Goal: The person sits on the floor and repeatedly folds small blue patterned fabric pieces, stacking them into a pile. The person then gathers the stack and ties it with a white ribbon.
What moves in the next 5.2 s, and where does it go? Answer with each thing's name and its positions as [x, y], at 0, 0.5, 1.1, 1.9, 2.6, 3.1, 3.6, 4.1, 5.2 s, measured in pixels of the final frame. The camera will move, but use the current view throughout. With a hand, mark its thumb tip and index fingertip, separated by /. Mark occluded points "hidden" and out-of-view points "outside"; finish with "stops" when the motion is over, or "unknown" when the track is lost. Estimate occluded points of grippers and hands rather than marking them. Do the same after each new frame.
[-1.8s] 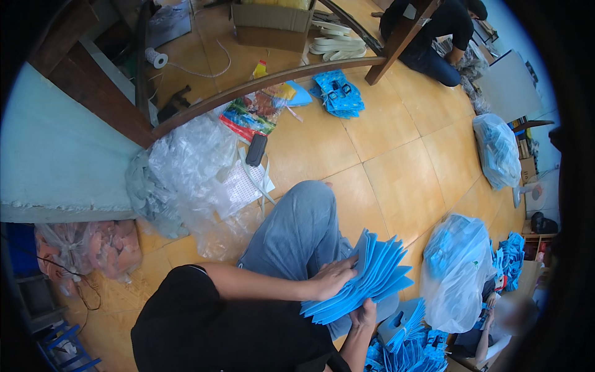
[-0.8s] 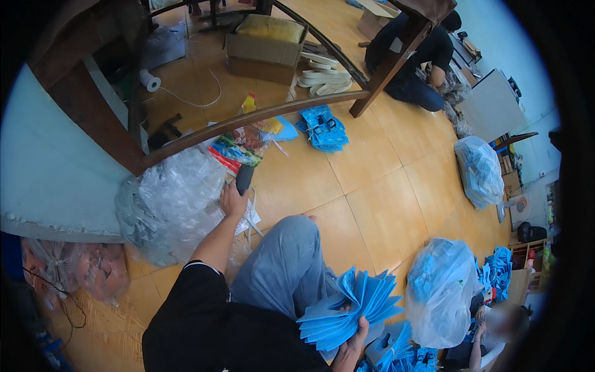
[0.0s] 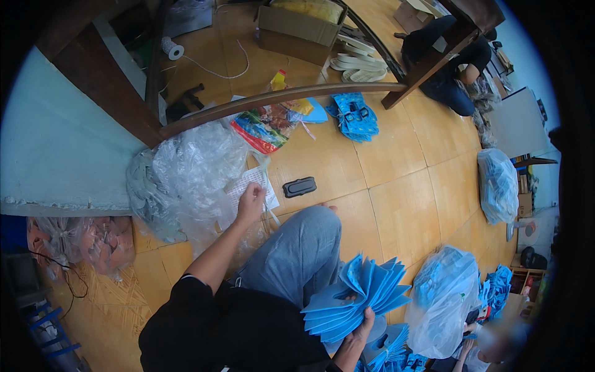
stack of blue patterned fabric pieces: [357, 298] [360, 303] [370, 305] [346, 305] [357, 317] stops
white ribbon: [260, 186] [427, 275] [447, 319] [454, 327] [438, 336] [432, 340] [439, 340] [434, 341] [431, 336]
left hand: [266, 190]/[264, 189] [306, 190]/[308, 189] [315, 213]/[311, 211] [390, 299]/[393, 296] [368, 296]/[372, 284] [373, 291]/[375, 280] [369, 302]/[374, 289] [371, 297]/[376, 287] [367, 299]/[365, 296]
right hand: [368, 307]/[358, 296] [365, 312]/[357, 298] [357, 311]/[367, 296] [324, 300]/[338, 300] [363, 319]/[365, 307] [381, 316]/[378, 303] [374, 303]/[373, 300] [376, 303]/[369, 300] [372, 301]/[367, 298]

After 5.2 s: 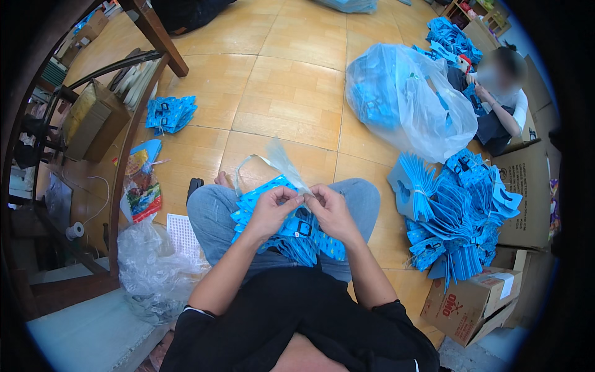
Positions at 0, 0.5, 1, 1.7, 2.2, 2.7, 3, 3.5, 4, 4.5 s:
white ribbon: [300, 188] [369, 186] [420, 236] [365, 212] [304, 198] [278, 246] [217, 277] [248, 275] [265, 272] [272, 224]
left hand: [301, 199]/[300, 198] [305, 210]/[303, 211] [297, 197]/[296, 198] [292, 193]/[289, 192] [304, 203]/[308, 202] [243, 194]/[253, 193] [65, 279]/[61, 274] [149, 262]/[141, 259] [233, 306]/[232, 303] [217, 222]/[230, 221]
right hand: [307, 195]/[305, 196] [429, 170]/[429, 167] unknown

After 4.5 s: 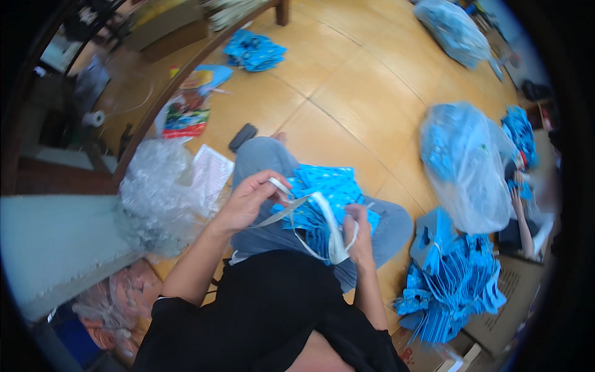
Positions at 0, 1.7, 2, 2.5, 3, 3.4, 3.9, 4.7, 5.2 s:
white ribbon: [322, 209] [346, 256] [346, 244] [240, 196] [253, 211] [258, 210] [365, 239] [369, 224] [486, 230]
torn white ribbon strip: hidden hidden hidden [136, 170] [151, 167] [152, 173] [146, 179] [164, 161] [164, 161]
single blue patterned fabric piece: hidden hidden hidden hidden hidden hidden [402, 217] [392, 187] [369, 191]
left hand: [276, 182]/[288, 187] [335, 248]/[350, 225] [335, 243]/[346, 216] [71, 143]/[62, 138] [110, 164]/[99, 154] [122, 170]/[122, 158] [117, 165]/[115, 153] [373, 189]/[375, 177] [363, 191]/[369, 169]
right hand: [344, 216]/[347, 209] [341, 239]/[338, 232] [341, 234]/[344, 232] [347, 230]/[350, 229] [355, 228]/[358, 228] [374, 218]/[368, 220] [423, 233]/[419, 231] [356, 228]/[350, 226] [490, 265]/[494, 253]

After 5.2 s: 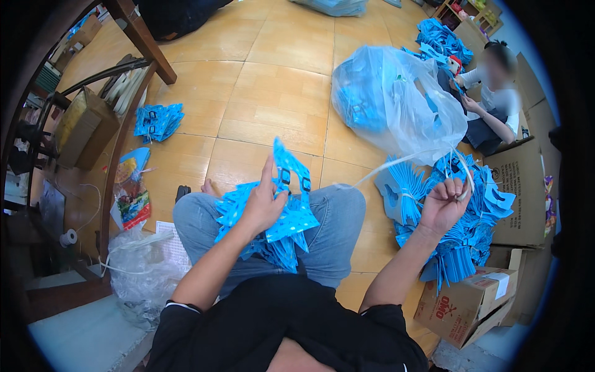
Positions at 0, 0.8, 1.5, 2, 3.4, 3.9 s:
stack of blue patterned fabric pieces: [265, 231] [270, 222] [266, 218] [265, 221] [257, 223] [258, 214]
white ribbon: [437, 153] [339, 200] [331, 185] [297, 178] [296, 183] [314, 196]
left hand: [286, 195]/[281, 172] [264, 210]/[261, 196] [268, 225]/[267, 213] [271, 232]/[271, 222] [265, 242]/[263, 233] [253, 224]/[236, 216]
right hand: [463, 184]/[461, 169] [273, 224]/[279, 207] [285, 207]/[294, 205] [258, 197]/[277, 186] [265, 229]/[262, 193] [267, 218]/[266, 204]

